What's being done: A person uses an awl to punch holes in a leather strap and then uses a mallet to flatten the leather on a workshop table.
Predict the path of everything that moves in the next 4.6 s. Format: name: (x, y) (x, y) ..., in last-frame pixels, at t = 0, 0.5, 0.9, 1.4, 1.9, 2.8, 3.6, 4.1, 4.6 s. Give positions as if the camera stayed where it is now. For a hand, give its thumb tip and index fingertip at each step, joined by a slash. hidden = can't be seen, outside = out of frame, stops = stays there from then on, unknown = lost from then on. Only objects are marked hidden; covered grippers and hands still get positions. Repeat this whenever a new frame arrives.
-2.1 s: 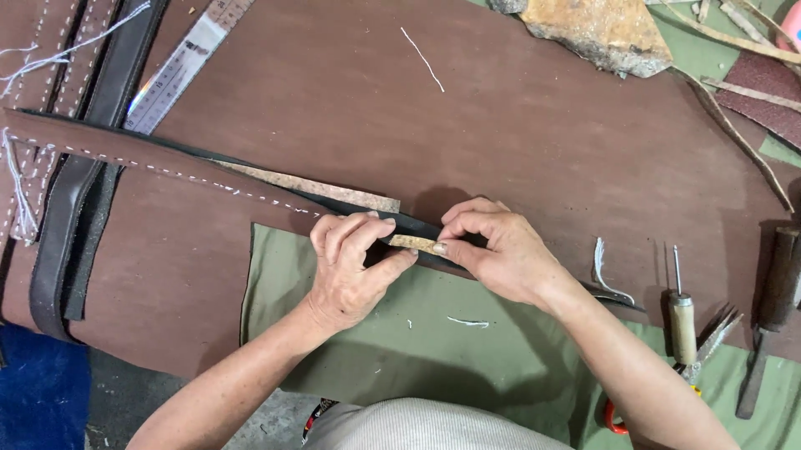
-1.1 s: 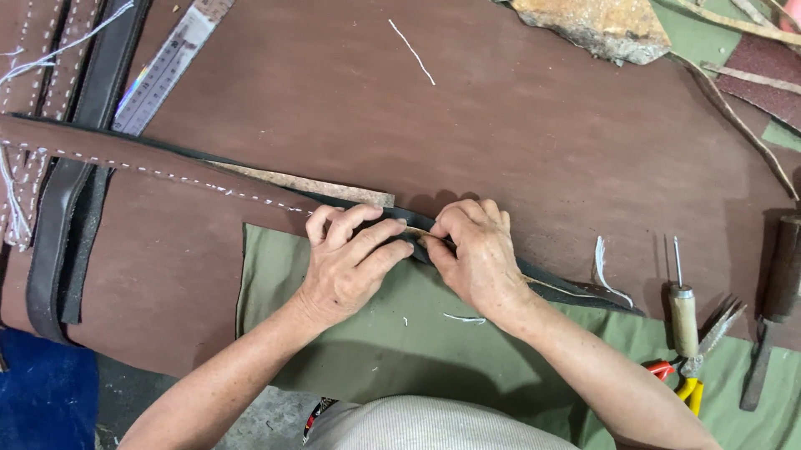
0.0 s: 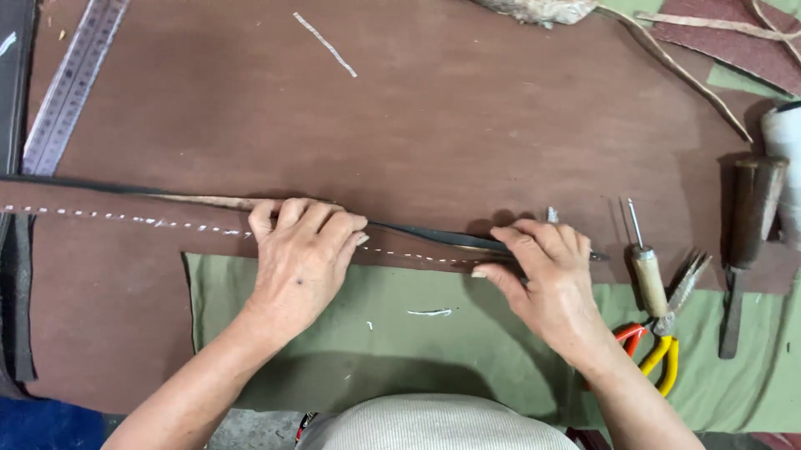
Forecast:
brown stitched leather strap: (248, 225) (294, 231) (317, 237) (345, 244) (361, 251) (340, 251) (349, 259) (355, 261) (360, 261)
wooden-handled awl: (648, 271) (648, 271) (648, 271) (648, 271) (648, 271) hidden (634, 268) (595, 317) (593, 313)
left hand: (355, 234)/(355, 230) (464, 257)/(472, 216) (495, 259)/(488, 250) (535, 254)/(536, 247) (564, 260)/(568, 261) (542, 269)/(550, 266) (544, 260)/(552, 260) (536, 256)/(541, 253) (537, 255)/(545, 253)
right hand: (482, 267)/(495, 232) (508, 252)/(514, 244) (539, 267)/(539, 242) (573, 254)/(567, 247) (582, 270)/(576, 249) (562, 210)/(569, 205) (623, 277)/(665, 259) (596, 327)/(608, 299) (592, 322)/(603, 292)

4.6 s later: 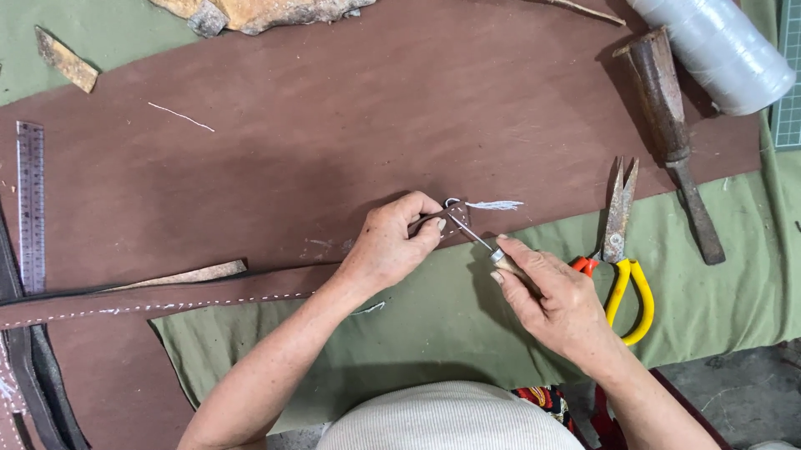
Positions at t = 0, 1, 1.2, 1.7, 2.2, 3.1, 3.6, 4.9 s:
brown stitched leather strap: (247, 288) (183, 276) (142, 265) (96, 288) (126, 285) (169, 259) (169, 259) (165, 249)
wooden-handled awl: (507, 265) (448, 258) (426, 248) (421, 259) hidden hidden hidden hidden
left hand: (432, 227)/(441, 222) (372, 220)/(402, 212) (358, 231)/(384, 214) (366, 285)/(386, 244) (371, 290)/(399, 265) (410, 300)/(392, 297) (401, 271)/(430, 300) (424, 284)/(449, 306)
right hand: (498, 275)/(495, 242) (443, 282)/(456, 242) (420, 265)/(433, 230) (439, 254)/(433, 245) (431, 241)/(427, 272) (462, 254)/(462, 278) (468, 267)/(464, 283) (456, 275)/(458, 295)

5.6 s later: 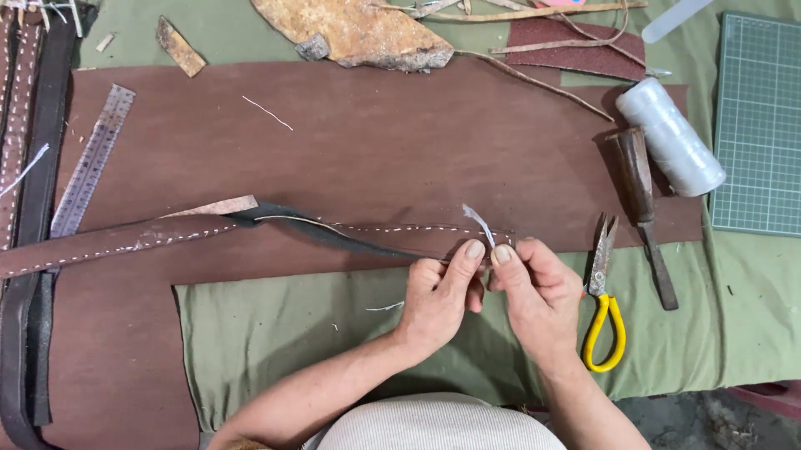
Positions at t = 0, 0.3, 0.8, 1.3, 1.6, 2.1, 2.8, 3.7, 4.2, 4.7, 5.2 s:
brown stitched leather strap: (260, 215) (256, 215) (250, 202) (258, 194) (260, 197) (261, 195) (256, 198) (261, 200) stops
wooden-handled awl: hidden hidden hidden (471, 266) (475, 273) (476, 273) (472, 278) (483, 282) (483, 279) (482, 283) (480, 286)
left hand: (480, 243)/(492, 281) (475, 241)/(484, 271) (462, 239)/(470, 259) (451, 219)/(464, 261) (450, 222)/(461, 263) (443, 221)/(456, 255) (442, 221)/(458, 257) (464, 226)/(476, 218) (455, 221)/(456, 223) (448, 229)/(445, 240) (466, 222)/(462, 231)
right hand: (500, 251)/(492, 284) (506, 239)/(497, 267) (493, 242)/(482, 253) (470, 275)/(463, 262) (474, 286)/(468, 271) (471, 285)/(475, 269) (470, 291)/(472, 273) (481, 293)/(473, 281) (482, 288)/(474, 279) (477, 292)/(473, 285) (477, 299)/(472, 287)

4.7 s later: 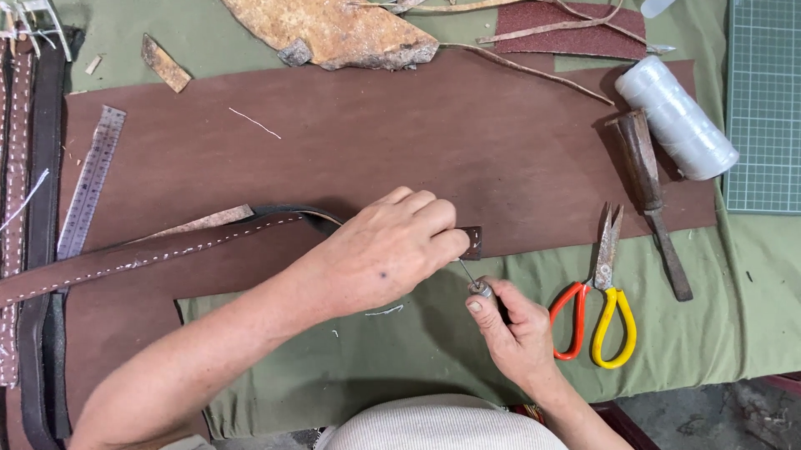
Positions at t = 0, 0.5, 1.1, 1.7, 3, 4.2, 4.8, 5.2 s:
brown stitched leather strap: (250, 222) (251, 222) (250, 218) (253, 215) (242, 227) (238, 233) (240, 239) (243, 239)
wooden-handled awl: (481, 291) (479, 295) (478, 281) (479, 289) (479, 298) (495, 280) (494, 239) (506, 235)
left hand: (437, 243)/(435, 254) (458, 234)/(454, 242) (444, 245)/(453, 225) (445, 231)/(448, 228) (434, 223)/(439, 224) (427, 232)/(448, 215) (434, 243)/(452, 230) (442, 238)/(446, 211)
right hand: (475, 302)/(473, 293) (476, 309)/(471, 296) (472, 291)/(465, 283) (482, 285)/(467, 284) (485, 286)/(460, 290) (482, 288)/(487, 285) (456, 234)/(460, 228) (472, 239)/(472, 232)

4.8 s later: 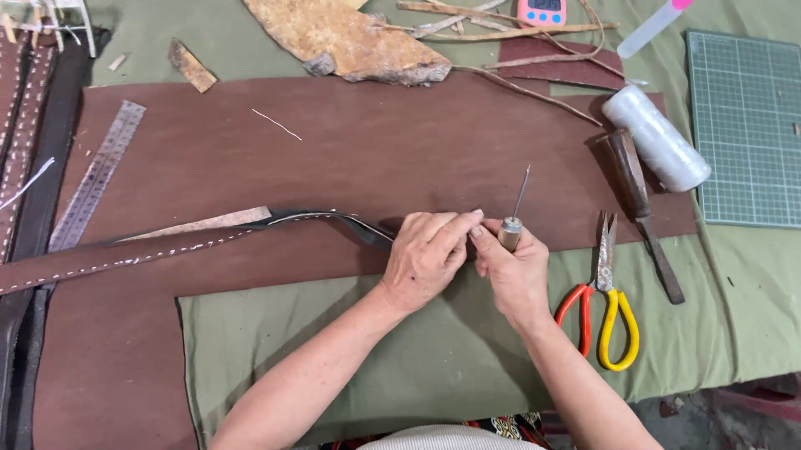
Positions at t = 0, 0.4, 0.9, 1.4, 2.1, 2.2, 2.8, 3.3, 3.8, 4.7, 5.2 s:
left hand: (455, 232)/(476, 215) (460, 231)/(469, 200) (465, 236)/(477, 210) (464, 234)/(468, 213) (466, 237)/(472, 227) (467, 239)/(475, 229) (464, 240)/(471, 226) (462, 231)/(462, 220) (464, 230)/(462, 219) stops
right hand: (473, 227)/(476, 223) (486, 235)/(486, 228) (486, 240)/(486, 232) (487, 240)/(487, 237) (483, 237)/(481, 233) (487, 240)/(484, 236) (490, 240)/(489, 235) (479, 238)/(482, 239) (487, 227)/(481, 227) (486, 225)/(480, 229) (472, 243)/(478, 245)

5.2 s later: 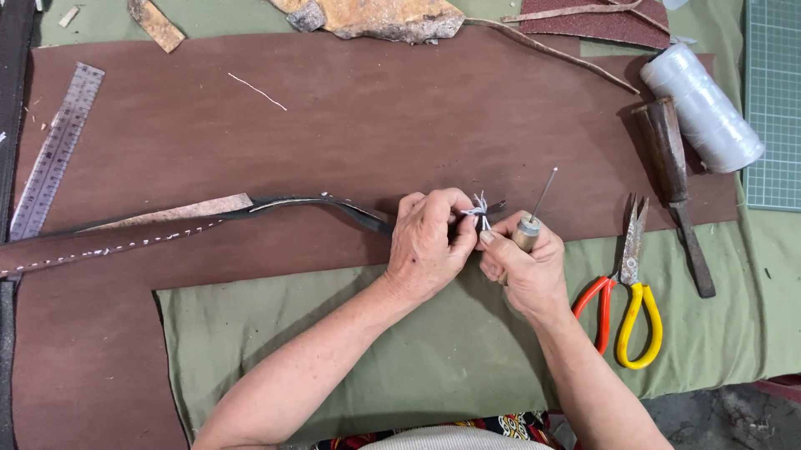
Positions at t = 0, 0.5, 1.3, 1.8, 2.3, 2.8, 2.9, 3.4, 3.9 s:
wooden-handled awl: (526, 233) (528, 234) (537, 227) (542, 220) (530, 231) (554, 217) (550, 218) (520, 271) (509, 271)
left hand: (470, 218)/(465, 208) (471, 218)/(468, 207) (474, 225)/(474, 211) (470, 222)/(474, 219) (471, 226)/(475, 224) (467, 223)/(471, 225) stops
right hand: (483, 236)/(489, 238) (482, 231)/(486, 236) (495, 221)/(502, 204) (502, 214)/(505, 208) (489, 227)/(494, 232) (517, 223)/(530, 221) (518, 226)/(531, 219) (523, 295)/(524, 257) (508, 289)/(507, 253)

